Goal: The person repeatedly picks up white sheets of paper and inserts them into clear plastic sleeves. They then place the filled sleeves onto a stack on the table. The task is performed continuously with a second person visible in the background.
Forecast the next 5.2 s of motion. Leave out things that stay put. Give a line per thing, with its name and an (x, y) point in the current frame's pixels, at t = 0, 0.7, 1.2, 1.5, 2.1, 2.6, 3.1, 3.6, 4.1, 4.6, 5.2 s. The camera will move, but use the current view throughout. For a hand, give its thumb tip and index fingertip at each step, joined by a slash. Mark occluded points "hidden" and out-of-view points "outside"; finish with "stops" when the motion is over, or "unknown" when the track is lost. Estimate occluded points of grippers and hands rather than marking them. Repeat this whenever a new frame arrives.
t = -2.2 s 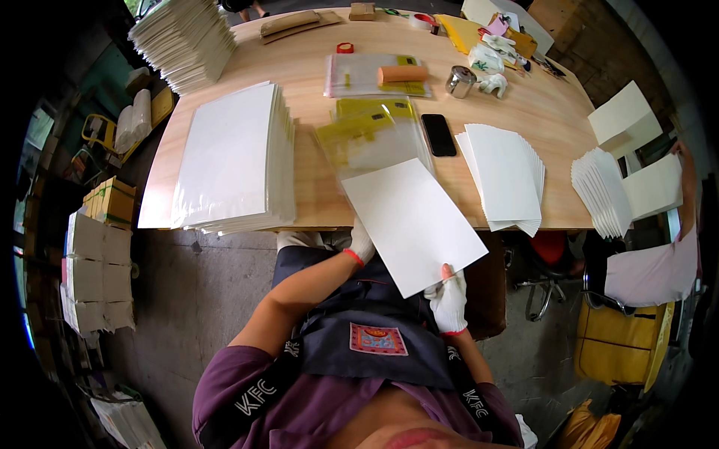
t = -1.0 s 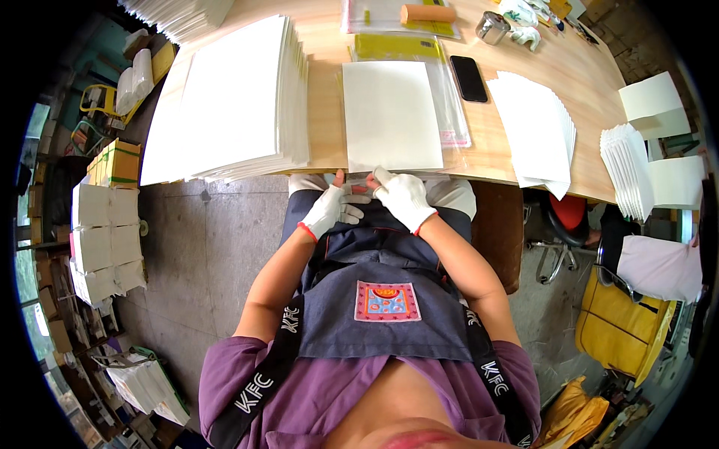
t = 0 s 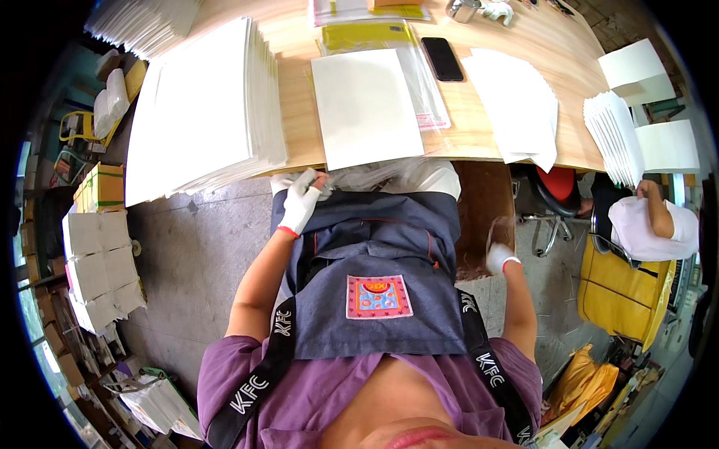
white paper sheet: (365, 108) (355, 115) (326, 85) (191, 100) (200, 103) stops
clear plastic sleeve: (365, 108) (355, 115) (326, 85) (191, 100) (200, 103) stops
white paper sheet: (513, 103) (513, 103) (513, 103) (513, 103) (515, 105) (517, 113) (464, 154) (432, 166) (431, 154) (397, 145) (365, 101)
clear plastic sleeve: hidden hidden hidden (361, 100) (361, 100) (366, 91) (364, 86) (360, 89) (365, 90) (379, 115) (363, 101)
left hand: (323, 180)/(326, 181) (314, 169)/(310, 166) (275, 165)/(271, 148) (140, 184)/(137, 167) (338, 209)/(333, 185) (361, 126)/(363, 106) (346, 131)/(352, 118) (345, 120)/(356, 106) (370, 131)/(349, 104) (392, 169)/(397, 158) (334, 175)/(342, 171)
right hand: (491, 241)/(499, 240) (411, 153)/(420, 151) (395, 151)/(385, 153) (255, 133)/(264, 147) (512, 155)/(507, 154) (510, 156)/(504, 159) (519, 195)/(509, 177) (480, 209)/(473, 201) (474, 207)/(463, 199) (437, 189)/(429, 182) (355, 176)/(355, 169)

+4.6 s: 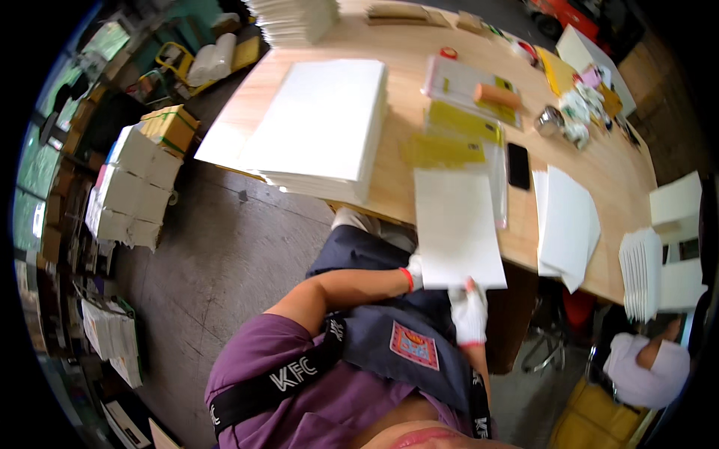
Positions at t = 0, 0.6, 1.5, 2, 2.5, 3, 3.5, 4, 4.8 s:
white paper sheet: (457, 228) (446, 180) (443, 183) (433, 189) (387, 139) (318, 115) stops
clear plastic sleeve: (452, 196) (443, 180) (443, 183) (433, 189) (387, 139) (318, 115) stops
white paper sheet: (567, 224) (567, 224) (567, 224) (567, 224) (567, 224) (567, 224) (561, 224) (562, 235) (467, 278)
clear plastic sleeve: hidden hidden hidden hidden (466, 180) (466, 180) (477, 189) (477, 171) (459, 165)
left hand: (443, 247)/(450, 240) (393, 232)/(401, 231) (393, 236)/(400, 233) (380, 225)/(378, 212) (312, 188)/(313, 171) (261, 205)/(251, 190) (438, 228)/(448, 203) (424, 215)/(436, 204) (424, 207)/(434, 196)
right hand: (475, 277)/(470, 269) (412, 240)/(414, 234) (470, 273)/(477, 268) (476, 233)/(481, 237) (431, 210)/(424, 219) (437, 213)/(434, 223) (543, 262)/(538, 261) (537, 278)/(532, 281) (515, 308)/(509, 292)

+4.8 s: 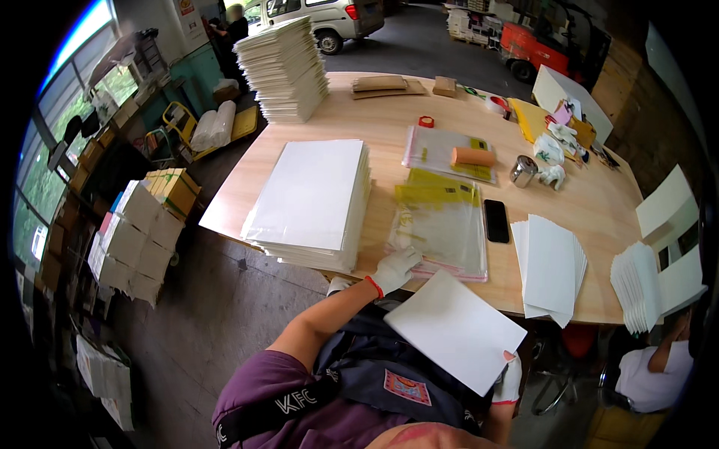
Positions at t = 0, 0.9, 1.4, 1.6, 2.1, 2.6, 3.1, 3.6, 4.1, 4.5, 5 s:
white paper sheet: (455, 331) (458, 303) (439, 271) (434, 250) (434, 250) (431, 256) (420, 263) (378, 228) (314, 188) stops
clear plastic sleeve: (433, 230) (432, 227) (437, 257) (432, 250) (433, 250) (430, 256) (421, 263) (378, 228) (314, 188) stops
left hand: (410, 272)/(419, 261) (418, 274)/(408, 256) (432, 319)/(433, 317) (416, 313)/(422, 310) (384, 300)/(388, 301) (374, 300)/(377, 297) (378, 300)/(374, 298) (319, 276)/(319, 261) (240, 246)/(241, 234) (359, 304)/(367, 294) (428, 275)/(433, 259)
right hand: (506, 352)/(500, 339) (485, 348)/(482, 341) (457, 325)/(453, 316) (439, 310)/(436, 300) (392, 309)/(397, 303) (493, 394)/(495, 395) (450, 317)/(456, 316) (419, 290)/(413, 293) (389, 249)/(378, 265) (535, 308)/(529, 308) (531, 308)/(529, 312)

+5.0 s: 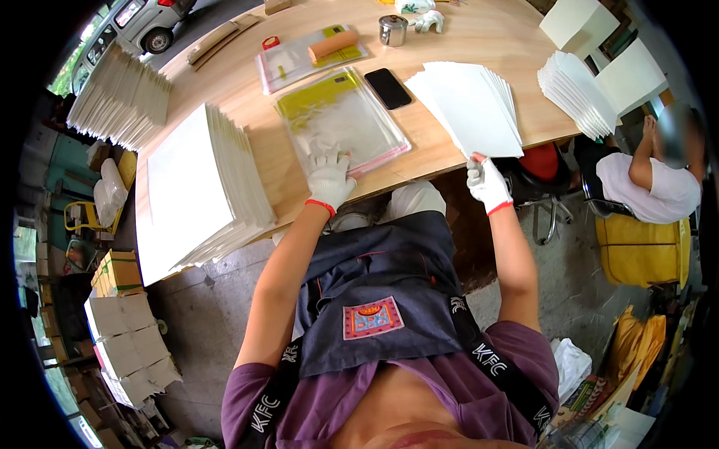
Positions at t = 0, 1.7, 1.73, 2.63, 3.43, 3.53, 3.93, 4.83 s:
white paper sheet: (474, 110) (414, 193) (414, 192) (357, 154) (339, 152) (338, 152) (332, 152) (340, 152)
clear plastic sleeve: (335, 126) (370, 131) (372, 130) (359, 148) (377, 142) (375, 142) (367, 141) (379, 142)
left hand: (349, 177)/(345, 159) (314, 172)/(322, 159) (316, 173)/(321, 156) (337, 219)/(337, 210) (356, 234)/(355, 229) (352, 238)/(354, 233) (346, 241)/(352, 242) (353, 232)/(354, 235)
right hand: (474, 153)/(474, 158) (440, 223)/(432, 220) (439, 224)/(430, 220) (369, 200)/(365, 184) (363, 226)/(358, 228) (365, 226)/(360, 227) (375, 219)/(368, 221) (374, 220)/(369, 221)

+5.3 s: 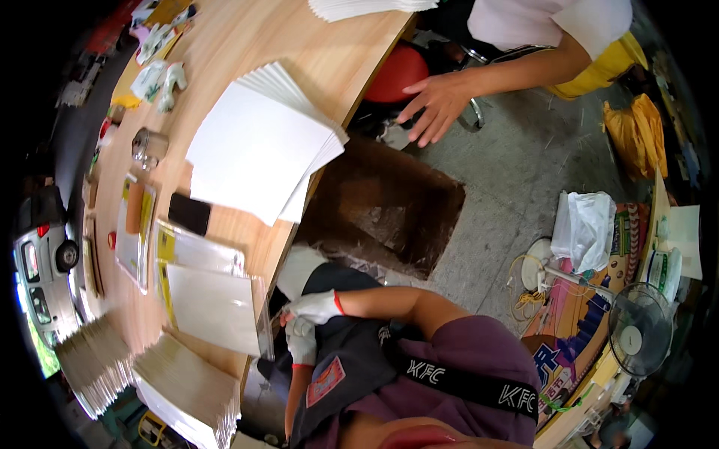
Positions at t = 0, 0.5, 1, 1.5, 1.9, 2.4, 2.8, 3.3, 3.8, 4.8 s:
left hand: (290, 319)/(292, 324) (273, 338)/(282, 323) (261, 338)/(263, 329) (259, 341)/(263, 338) (257, 344)/(262, 337) (257, 342)/(263, 336) (257, 348)/(260, 340) (261, 349)/(267, 342) (265, 352)/(271, 343) (266, 364)/(270, 359)
right hand: (288, 324)/(283, 325) (301, 275)/(297, 273) (318, 228)/(314, 232) (395, 209)/(397, 216) (328, 262)/(337, 235) (327, 264)/(338, 236) (329, 263)/(340, 236) (269, 329)/(267, 325) (251, 345)/(242, 339) (413, 237)/(416, 223)

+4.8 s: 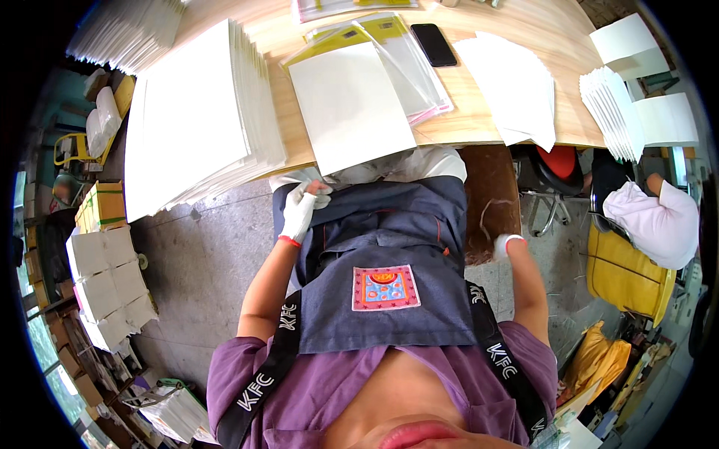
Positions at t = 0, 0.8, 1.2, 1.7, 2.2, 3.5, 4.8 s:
white paper sheet: (351, 107) (340, 121) (259, 101) (188, 110) stops
clear plastic sleeve: (351, 107) (340, 121) (259, 101) (188, 110) stops
white paper sheet: (509, 88) (509, 88) (509, 88) (509, 88) (509, 85) (432, 149) (382, 123)
clear plastic sleeve: hidden (381, 76) (381, 76) (381, 76) (362, 95) (353, 67) (370, 103)
left hand: (318, 184)/(322, 185) (305, 179)/(297, 176) (210, 209)/(209, 194) (176, 216)/(167, 204) (351, 175)/(344, 148) (332, 122)/(343, 110) (388, 182)/(389, 175)
right hand: (491, 234)/(497, 229) (414, 149)/(418, 157) (352, 143)/(348, 154) (335, 115)/(329, 124) (504, 127)/(496, 127) (482, 185)/(473, 171) (410, 186)/(405, 172)

